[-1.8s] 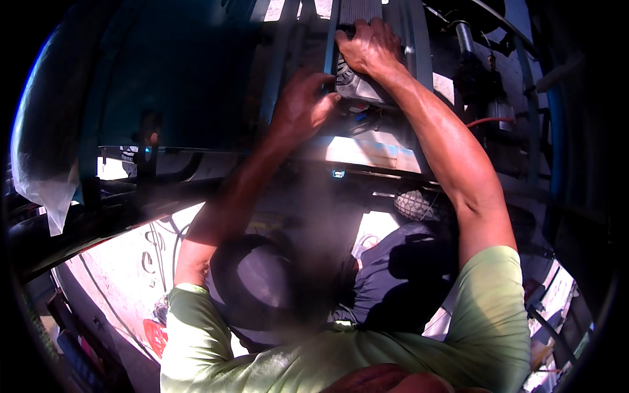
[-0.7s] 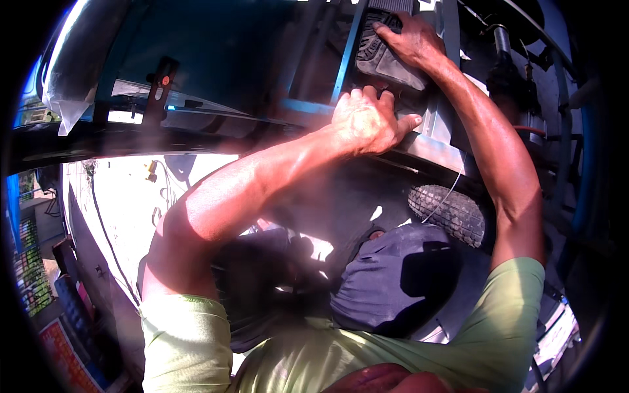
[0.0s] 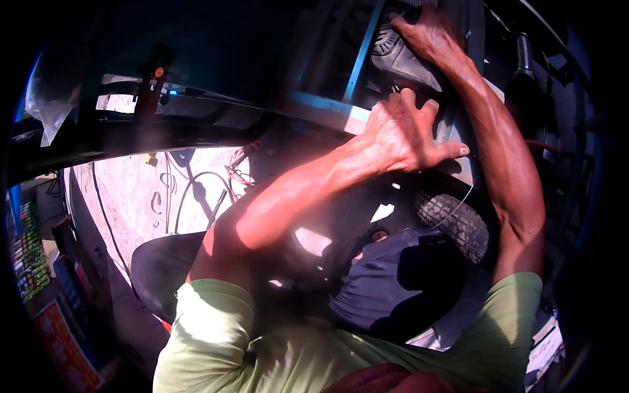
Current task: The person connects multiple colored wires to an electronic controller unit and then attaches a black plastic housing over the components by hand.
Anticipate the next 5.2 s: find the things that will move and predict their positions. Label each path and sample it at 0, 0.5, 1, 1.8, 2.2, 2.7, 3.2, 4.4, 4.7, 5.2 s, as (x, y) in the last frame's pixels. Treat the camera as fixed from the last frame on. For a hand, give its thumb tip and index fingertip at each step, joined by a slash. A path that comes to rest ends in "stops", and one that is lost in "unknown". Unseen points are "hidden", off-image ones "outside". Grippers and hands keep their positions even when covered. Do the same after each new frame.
controller unit with black plastic housing: (408, 37) (414, 34) (417, 57) (419, 61) (422, 60) (417, 60) (413, 55) (427, 31) (423, 32) (421, 35)
bundle of colored wires with connectors: (398, 89) hidden hidden hidden hidden hidden hidden (407, 79) stops
left hand: (458, 152)/(422, 105) (448, 23)/(439, 5) (429, 40)/(434, 28) (424, 40)/(426, 17) (435, 48)/(439, 23) (425, 39)/(424, 18) (409, 91)/(434, 49) (396, 6)/outside (393, 5)/outside (404, 6)/outside
right hand: (397, 14)/(418, 14) (404, 9)/(410, 16) (420, 25)/(415, 11) (423, 22)/(417, 11) (422, 25)/(418, 12) (437, 12)/(430, 14) (435, 9)/(431, 8) (390, 17)/outside (401, 13)/outside (416, 29)/(419, 11)

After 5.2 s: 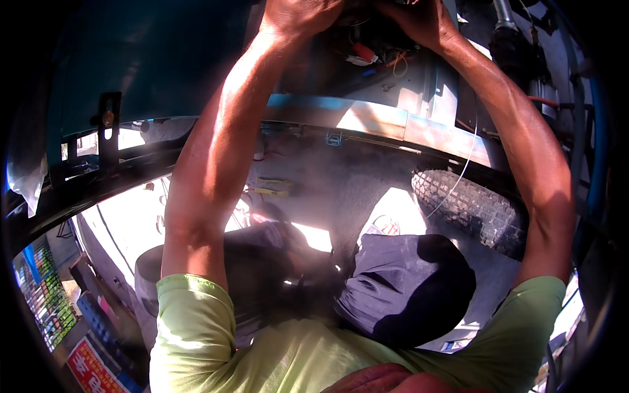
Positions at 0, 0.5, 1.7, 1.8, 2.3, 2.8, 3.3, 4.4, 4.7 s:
controller unit with black plastic housing: (378, 2) outside outside outside outside (406, 10) (397, 23) (395, 29) (383, 33)
bundle of colored wires with connectors: (371, 53) (372, 47) (381, 45) (378, 45) (383, 48) (376, 55) (368, 65) stops
left hand: outside outside outside outside outside outside (369, 8)/outside outside (383, 0)/outside
right hand: outside (413, 21)/(419, 6) (422, 16)/(440, 1) (420, 22)/(431, 6) (424, 19)/(422, 7) (421, 17)/(425, 9) (442, 31)/(430, 14) (400, 10)/outside (392, 4)/outside

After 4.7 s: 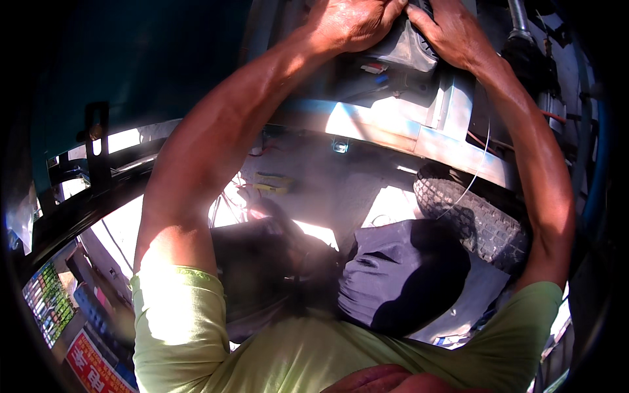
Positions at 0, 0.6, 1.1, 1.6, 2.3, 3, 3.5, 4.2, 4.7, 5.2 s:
left hand: (402, 0)/outside (399, 5)/outside (403, 12)/outside (408, 18)/outside (418, 44)/outside (400, 64)/outside (409, 72)/(419, 6) stops
right hand: (411, 4)/outside (411, 5)/outside (414, 11)/outside (423, 6)/outside outside outside outside (421, 108)/(408, 99) (421, 107)/(415, 100) (415, 104)/(417, 100)

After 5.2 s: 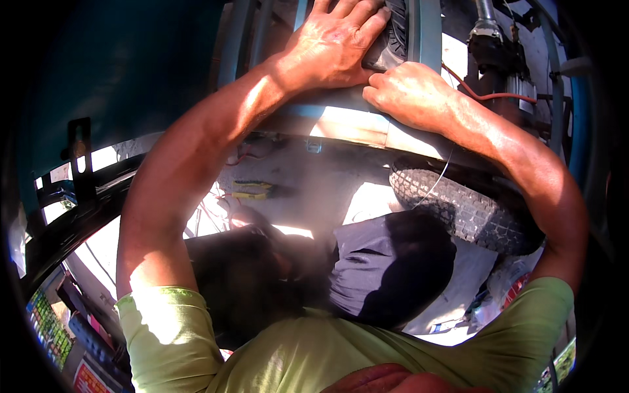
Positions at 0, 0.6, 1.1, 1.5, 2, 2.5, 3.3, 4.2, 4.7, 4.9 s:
small metal screw: hidden (403, 93) (404, 90) (405, 87) (407, 84) (399, 82) (398, 81) (396, 81) stops
left hand: (378, 67)/(385, 3) (377, 63)/(385, 2) (379, 68)/(388, 9) (380, 70)/(389, 7) (381, 66)/(390, 6) (373, 61)/(385, 6) (377, 57)/(390, 16) stops
right hand: (385, 99)/(386, 95) (419, 96)/(416, 86) (397, 98)/(390, 88) (395, 98)/(396, 93) (418, 90)/(418, 79) (410, 82)/(410, 73) (410, 87)/(410, 80) (406, 87)/(410, 82) (403, 91)/(410, 85) (401, 91)/(411, 84)

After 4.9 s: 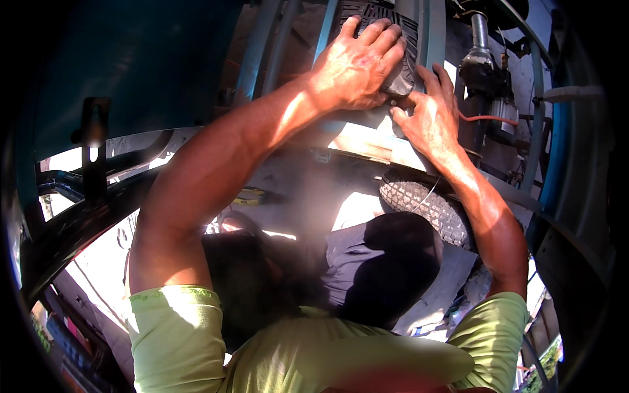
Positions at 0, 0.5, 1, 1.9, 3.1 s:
left hand: (380, 86)/(400, 43) (383, 84)/(401, 43) (383, 81)/(401, 42) (390, 89)/(403, 44) (389, 87)/(418, 64)

